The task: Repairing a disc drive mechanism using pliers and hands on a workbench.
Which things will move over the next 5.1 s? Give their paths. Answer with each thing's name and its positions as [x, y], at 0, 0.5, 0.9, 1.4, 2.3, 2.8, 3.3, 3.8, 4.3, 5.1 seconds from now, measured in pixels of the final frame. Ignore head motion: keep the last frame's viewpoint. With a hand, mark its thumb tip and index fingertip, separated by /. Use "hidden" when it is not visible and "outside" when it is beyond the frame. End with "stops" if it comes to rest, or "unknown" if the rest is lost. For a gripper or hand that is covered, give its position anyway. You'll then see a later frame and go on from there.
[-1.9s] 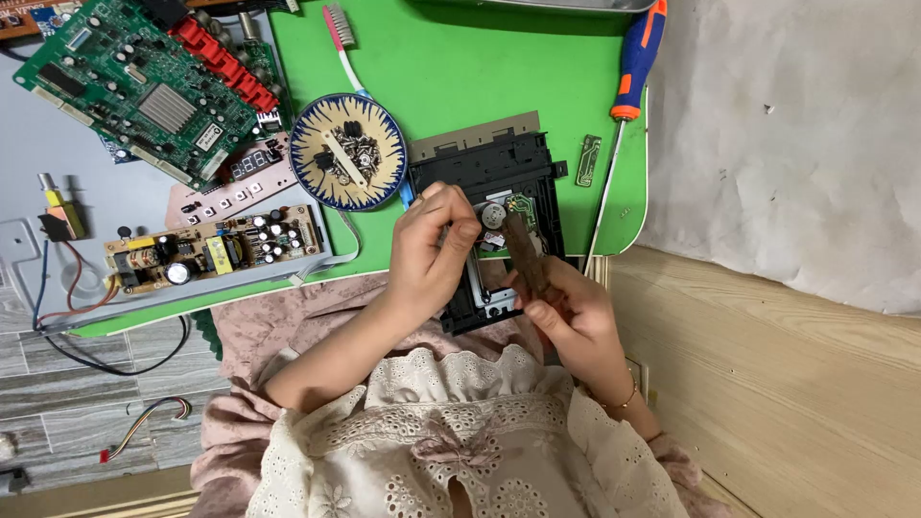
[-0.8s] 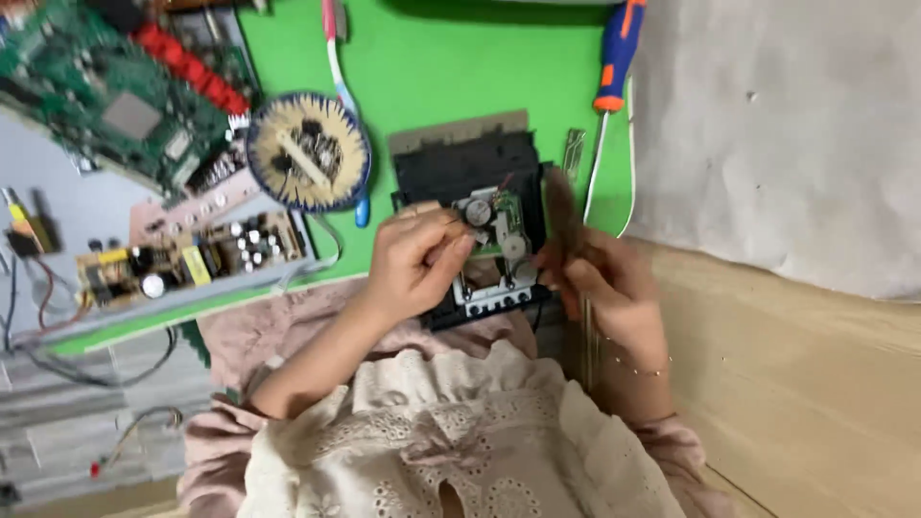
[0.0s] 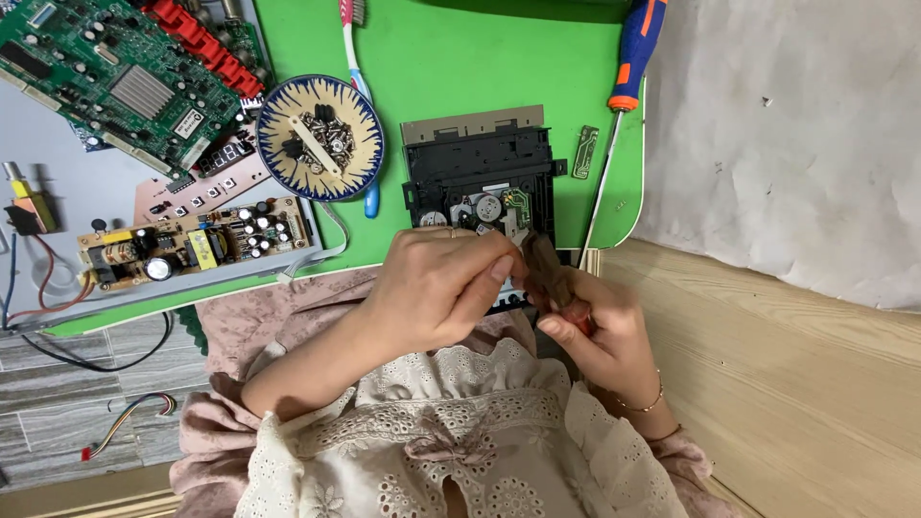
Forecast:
rusty pliers with red handles: [553, 283] [548, 286] [546, 287] [548, 271] [485, 293] [505, 306] [667, 278] [649, 270] [641, 251] [601, 231]
black disc drive mechanism: [482, 210] [482, 210] [482, 210] [482, 210] [514, 236] [524, 252] [506, 255] [506, 255] [486, 248] [486, 196]
left hand: [501, 257]/[507, 268] [497, 266]/[485, 282] [492, 258]/[494, 278] [492, 245]/[492, 265] [434, 199]/[411, 239] [454, 260]/[438, 305] [418, 256]/[411, 301] [422, 256]/[414, 314] [483, 243]/[476, 257] [496, 126]/[509, 126]
right hand: [538, 322]/[559, 321] [528, 316]/[565, 327] [532, 325]/[554, 338] [543, 302]/[554, 326] [507, 307]/[499, 331] [508, 341]/[489, 345] [631, 311]/[630, 293] [705, 286]/[653, 319] [692, 257]/[651, 293] [609, 252]/[586, 224]

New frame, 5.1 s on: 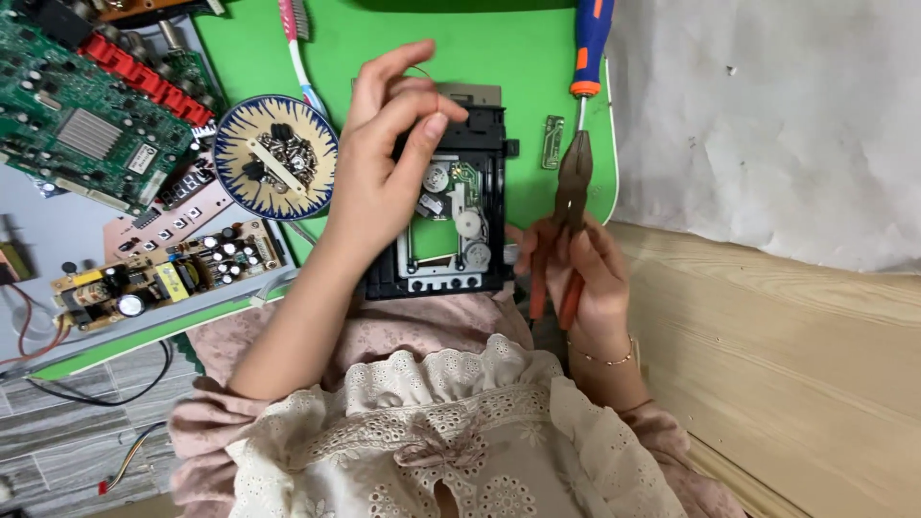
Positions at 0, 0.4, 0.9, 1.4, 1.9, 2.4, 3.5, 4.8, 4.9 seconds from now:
rusty pliers with red handles: [567, 216] [571, 233] [503, 239] [495, 239] [505, 231] [532, 218] [510, 222] [506, 207] [503, 207]
black disc drive mechanism: [443, 194] [401, 188] stops
thin piece of wire: [422, 73] hidden hidden hidden hidden hidden hidden [457, 165] [454, 163]
left hand: [442, 122]/[456, 120] [407, 177]/[428, 176] [419, 211]/[438, 203] [421, 218]/[433, 209] [440, 154]/[407, 81] [445, 150]/[458, 152] [445, 186]/[444, 204] [440, 176]/[457, 191] [438, 179]/[452, 193]
right hand: [578, 237]/[552, 211] [564, 269]/[550, 246] [488, 287]/[478, 252] [482, 283]/[480, 252] [494, 277]/[483, 236] [520, 262]/[507, 228] [482, 253]/[526, 261] [491, 240]/[522, 249] [494, 241]/[529, 249]

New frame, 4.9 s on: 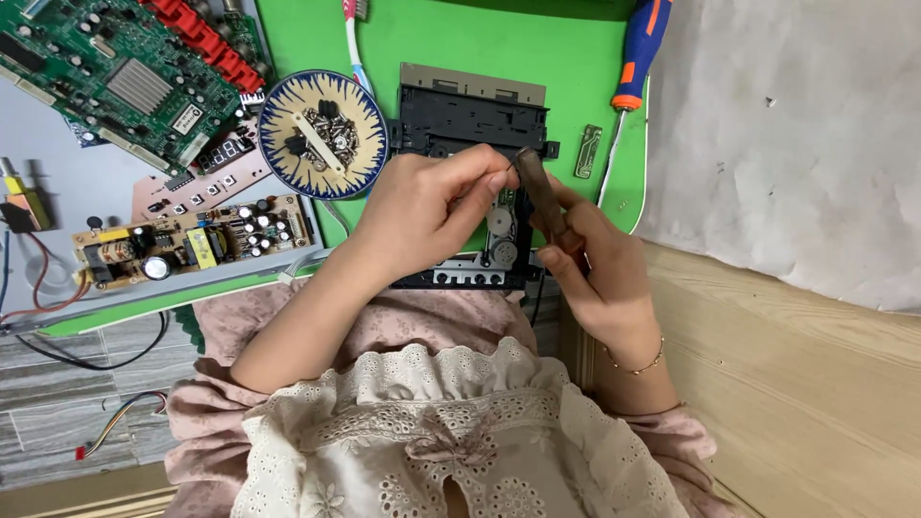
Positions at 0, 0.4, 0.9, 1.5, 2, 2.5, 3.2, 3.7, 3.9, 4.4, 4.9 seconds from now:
rusty pliers with red handles: [548, 213] [543, 211] [545, 200] [580, 182] [532, 201] [539, 202] [539, 209] [544, 208] [541, 208] [578, 174] [555, 207]
left hand: [492, 177]/[504, 193] [491, 177]/[493, 198] [497, 166]/[510, 190] [483, 166]/[498, 188] [483, 171]/[490, 196] [488, 170]/[496, 187] [492, 170]/[506, 190] [497, 171]/[510, 196] [496, 173]/[508, 194] [513, 196]/[532, 216] [493, 171]/[508, 192]
right hand: [537, 244]/[567, 257] [526, 253]/[569, 258] [523, 239]/[555, 233] [577, 208]/[563, 210] [531, 242]/[549, 244] [526, 237]/[565, 239] [532, 242]/[552, 259] [545, 236]/[552, 259] [536, 242]/[555, 244] [561, 201]/[570, 218] [552, 237]/[554, 239]

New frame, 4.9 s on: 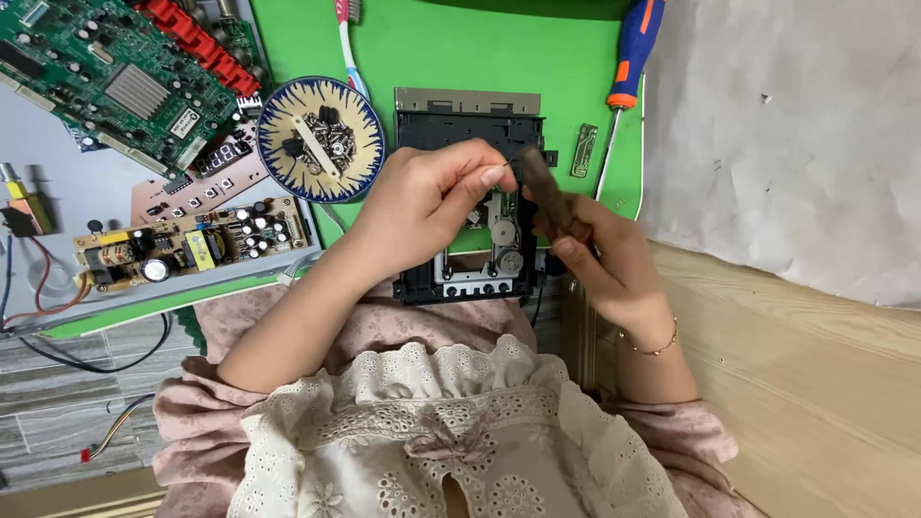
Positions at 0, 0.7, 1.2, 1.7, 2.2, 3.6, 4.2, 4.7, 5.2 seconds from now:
rusty pliers with red handles: [553, 204] [547, 201] [542, 190] [607, 169] [555, 216] [535, 212] stops
thin piece of wire: hidden hidden [514, 147] [486, 144] hidden [503, 165] hidden hidden hidden
left hand: [490, 169]/[505, 190] [500, 169]/[508, 187] [499, 154]/[514, 179] [477, 150]/[502, 168] [481, 162]/[508, 171] [485, 176]/[498, 181] [482, 164]/[500, 164] [484, 180]/[492, 190] [480, 182]/[486, 188]
right hand: [550, 234]/[552, 237] [531, 238]/[572, 239] [538, 222]/[550, 237] [618, 206]/[593, 185] [586, 239]/[571, 249] [531, 244]/[539, 267] [526, 245]/[536, 267] [522, 253]/[550, 262] [512, 255]/[547, 254]

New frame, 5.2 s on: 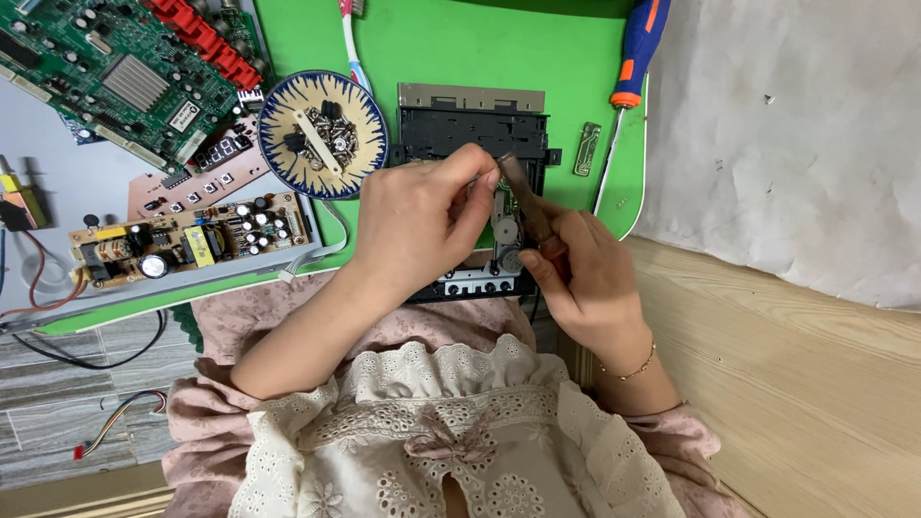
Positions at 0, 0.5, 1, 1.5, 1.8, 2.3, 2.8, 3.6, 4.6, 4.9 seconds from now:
rusty pliers with red handles: [531, 210] [617, 179] [536, 208] [538, 202] [550, 193] [550, 198] [538, 204] [542, 219] [533, 253] [535, 235]
left hand: [482, 179]/[488, 185] [481, 164]/[495, 177] [485, 175]/[489, 184] [484, 180]/[483, 186] [492, 170]/[504, 188] [491, 170]/[505, 178] [485, 178]/[486, 192] [482, 161]/[504, 164] [474, 169]/[500, 185] [485, 180]/[492, 196]
right hand: [513, 253]/[548, 252] [593, 217]/[620, 226] [524, 248]/[548, 240] [525, 245]/[560, 239] [536, 235]/[572, 227] [554, 235]/[566, 235] [521, 246]/[557, 238] [559, 240]/[553, 252] [572, 264]/[527, 254] [542, 270]/[554, 265]

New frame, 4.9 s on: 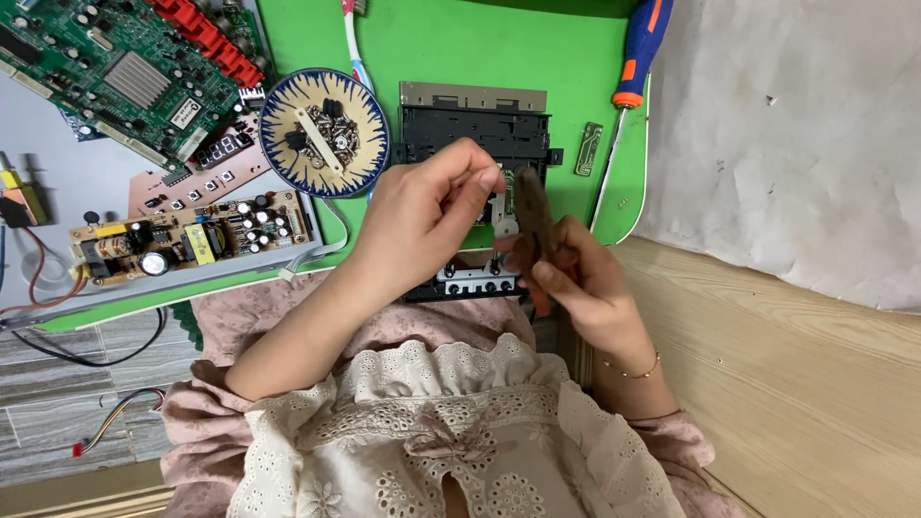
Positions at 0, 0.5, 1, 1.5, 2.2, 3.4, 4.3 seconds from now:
rusty pliers with red handles: [537, 235] [533, 224] [534, 213] [548, 213] [570, 214] [573, 230] [538, 229]
left hand: [487, 179]/[495, 196] [492, 187]/[486, 204] [488, 184]/[487, 196] [492, 189]/[493, 196] [502, 179]/[516, 181] [500, 180]/[509, 178] [493, 180]/[493, 185]
right hand: [544, 269]/[555, 265] [515, 255]/[533, 256] [518, 245]/[554, 234] [659, 140]/[633, 151] [593, 240]/[582, 236] [549, 298]/[530, 276] [528, 263]/[544, 271]

